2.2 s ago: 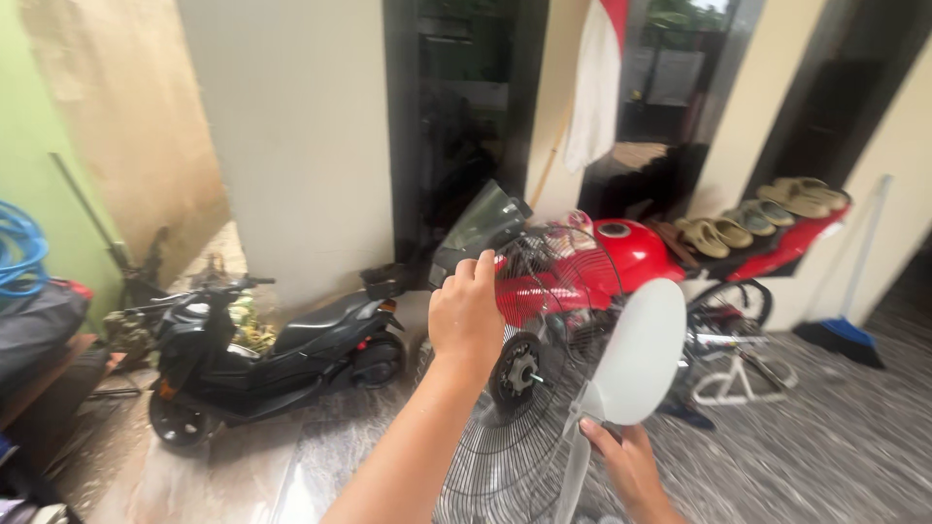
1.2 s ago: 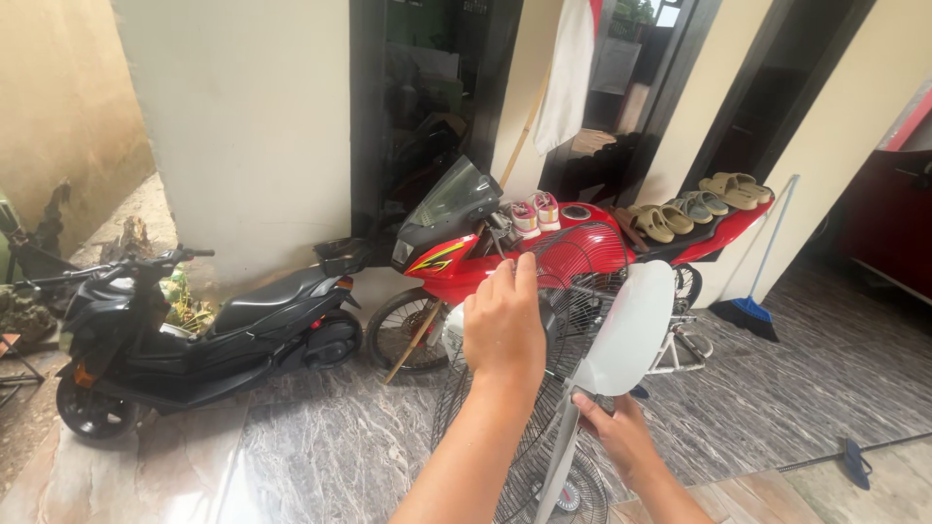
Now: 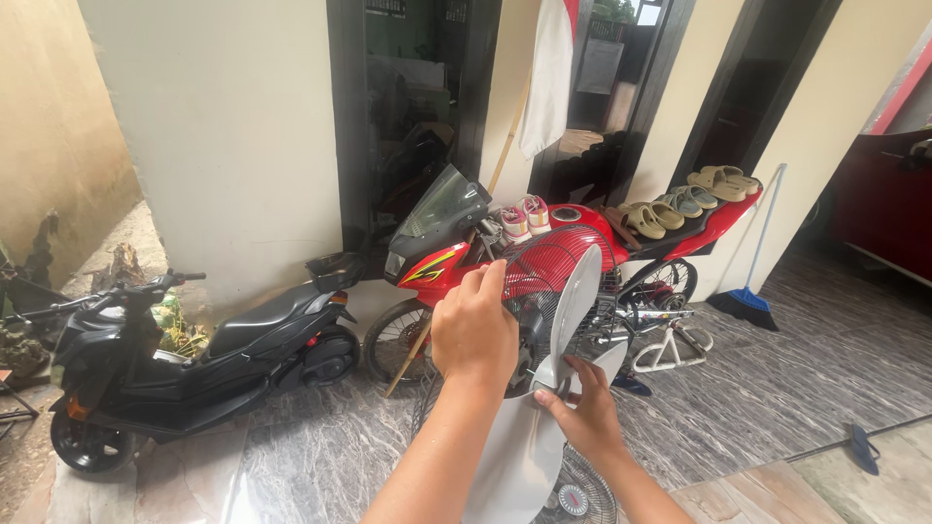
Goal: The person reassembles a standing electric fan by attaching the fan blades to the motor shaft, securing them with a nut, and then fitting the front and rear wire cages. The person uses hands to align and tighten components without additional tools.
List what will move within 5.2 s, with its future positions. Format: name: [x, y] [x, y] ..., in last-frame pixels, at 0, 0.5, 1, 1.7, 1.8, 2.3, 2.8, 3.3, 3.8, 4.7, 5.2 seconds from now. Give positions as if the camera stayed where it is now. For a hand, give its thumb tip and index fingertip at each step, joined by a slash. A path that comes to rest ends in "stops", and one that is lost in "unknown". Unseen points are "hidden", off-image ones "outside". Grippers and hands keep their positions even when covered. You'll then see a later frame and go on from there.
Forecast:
grey three-blade fan propeller: [550, 378] [544, 375] [538, 365] [534, 362] [535, 363] [549, 368] [540, 366] [526, 366] [517, 362] [512, 365] [506, 360]
left hand: [495, 304]/[497, 263] [490, 304]/[494, 263] [489, 298]/[495, 259] [493, 303]/[503, 251] [514, 322]/[517, 282] [535, 368]/[499, 349] [528, 366]/[490, 307] [518, 369]/[472, 318] [476, 255]/[455, 221] [460, 242]/[434, 262] [467, 241]/[442, 261]
right hand: [539, 393]/[569, 356] [532, 388]/[563, 354] [525, 375]/[553, 349] [521, 376]/[550, 347] [520, 378]/[546, 349] [547, 389]/[535, 351] [540, 363]/[530, 331] [529, 366]/[513, 325] [531, 361]/[524, 342] [515, 386]/[516, 341] [504, 388]/[513, 345]

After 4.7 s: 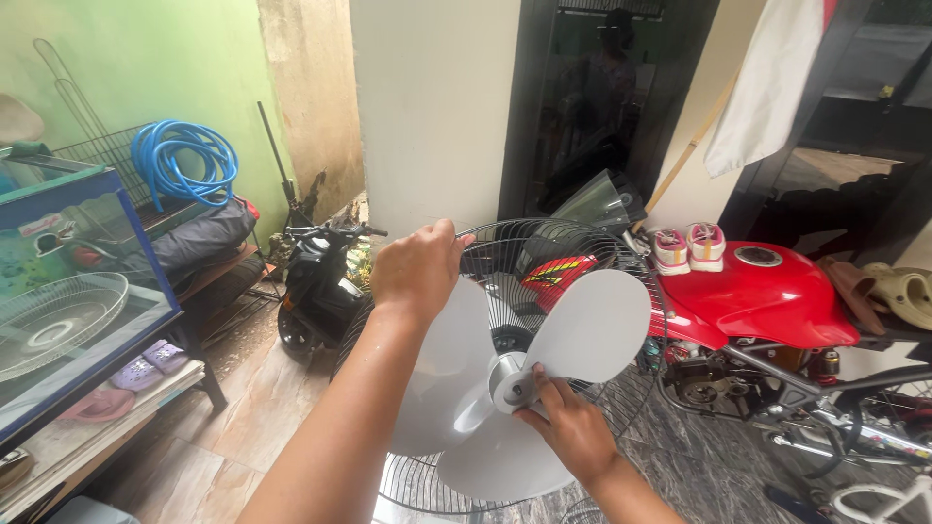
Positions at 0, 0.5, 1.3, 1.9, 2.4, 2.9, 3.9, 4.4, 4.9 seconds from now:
grey three-blade fan propeller: [514, 386] [516, 380] [523, 388] [518, 395] [515, 397] [532, 396] stops
left hand: [467, 236]/[442, 249] [473, 237]/[448, 250] [492, 261]/[462, 216] [484, 361]/[503, 307] [472, 403]/[481, 352] [420, 458]/[429, 406] [371, 510]/[364, 457] outside/[374, 501] outside
right hand: [521, 412]/[540, 366] [514, 410]/[543, 371] [501, 410]/[545, 390] [520, 417]/[547, 392] [537, 427]/[551, 409] [490, 459]/[492, 447] [405, 511]/[402, 499] [442, 523]/[436, 512] outside

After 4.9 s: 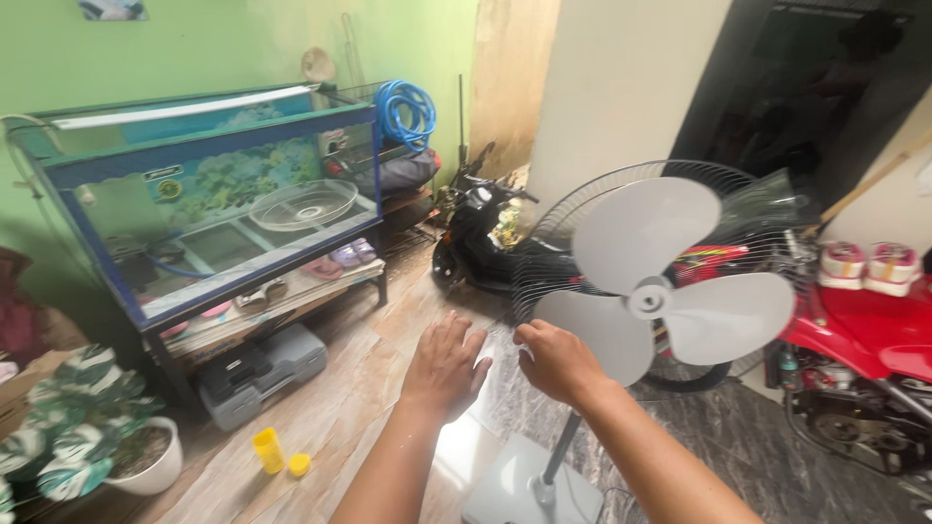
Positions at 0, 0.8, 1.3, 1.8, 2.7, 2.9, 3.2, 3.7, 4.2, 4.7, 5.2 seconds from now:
left hand: [489, 360]/[480, 331] [391, 378]/[385, 353] [398, 403]/[391, 377] [399, 455]/[394, 436] outside outside outside outside outside outside outside
right hand: [524, 353]/[519, 344] [432, 366]/[430, 358] [434, 397]/[432, 393] [428, 453]/[424, 442] outside/[452, 523] outside outside outside outside outside outside

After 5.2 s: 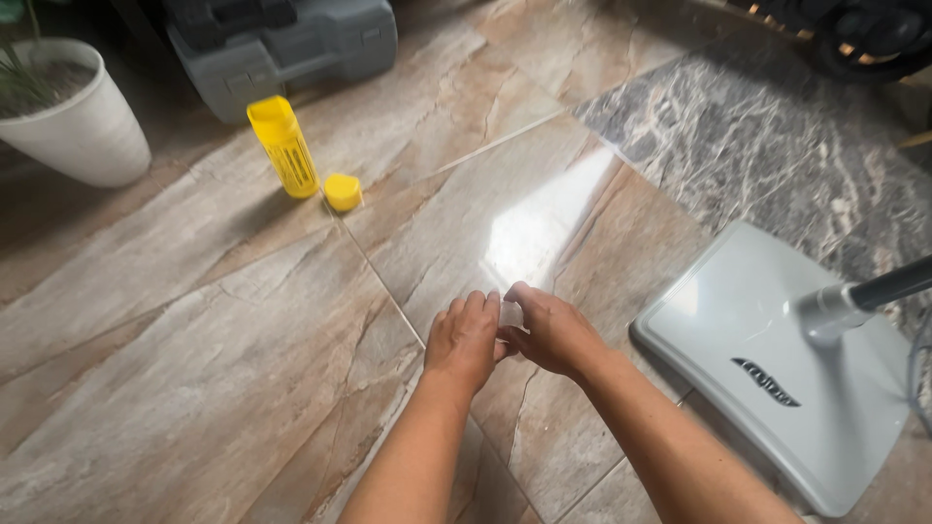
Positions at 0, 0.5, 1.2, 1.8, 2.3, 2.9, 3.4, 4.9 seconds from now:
white plastic blade nut: [510, 314] [541, 91] hidden hidden hidden hidden hidden hidden
left hand: [505, 350]/[493, 298] [525, 207]/[504, 159] unknown
right hand: [503, 331]/[514, 304] [520, 167]/[531, 140] unknown

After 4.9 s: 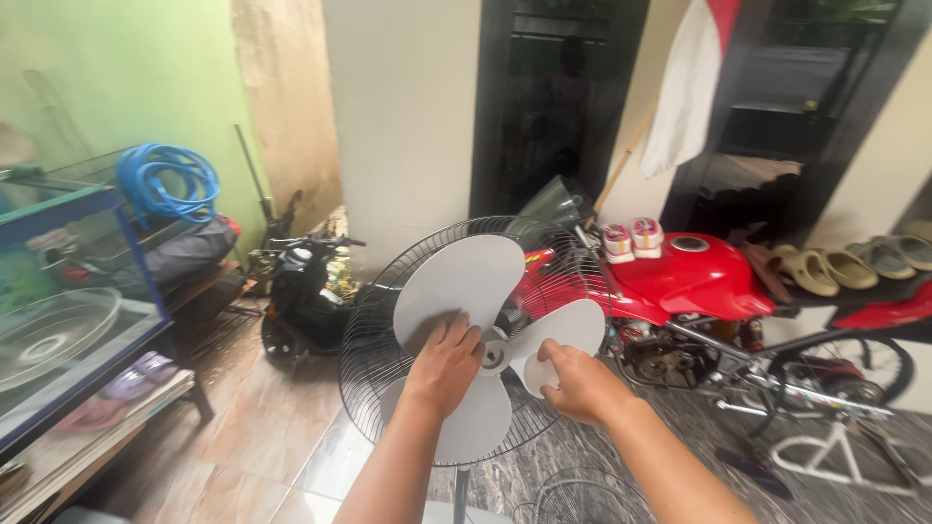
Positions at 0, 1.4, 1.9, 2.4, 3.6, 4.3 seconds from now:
white plastic blade nut: [545, 374] [525, 382] [518, 379] [520, 381] [502, 367] [495, 358]
left hand: [468, 362]/[472, 348] [495, 357]/[504, 333] [497, 354]/[504, 329] [495, 356]/[501, 334] [488, 364]/[497, 332] [479, 359]/[491, 334]
right hand: [545, 390]/[544, 354] [509, 393]/[528, 374] [501, 390]/[520, 374] [507, 390]/[524, 375] [490, 380]/[508, 369] [480, 367]/[497, 379]

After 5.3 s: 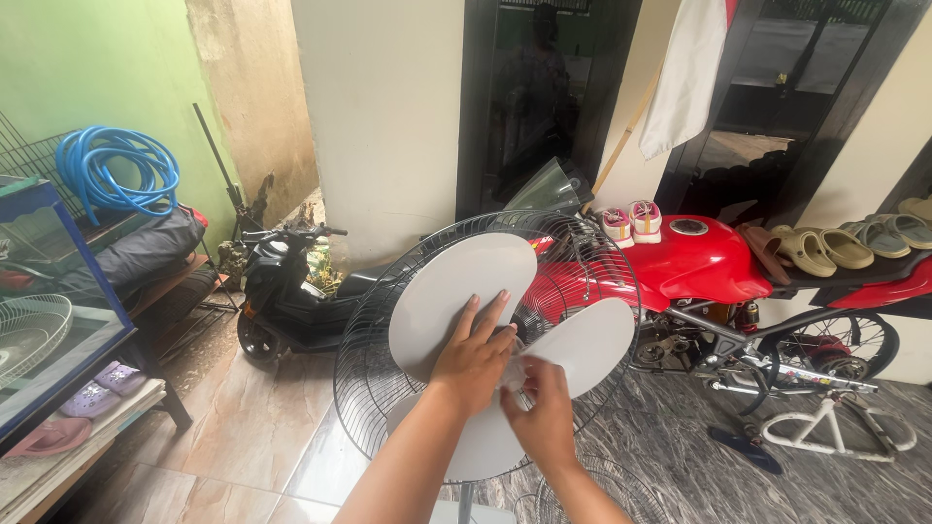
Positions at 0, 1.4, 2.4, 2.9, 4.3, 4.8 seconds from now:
right hand: [503, 393]/[522, 362] [510, 374]/[523, 379] [507, 376]/[522, 379] [503, 389]/[519, 361] [498, 395]/[504, 363] [502, 372]/[526, 367]

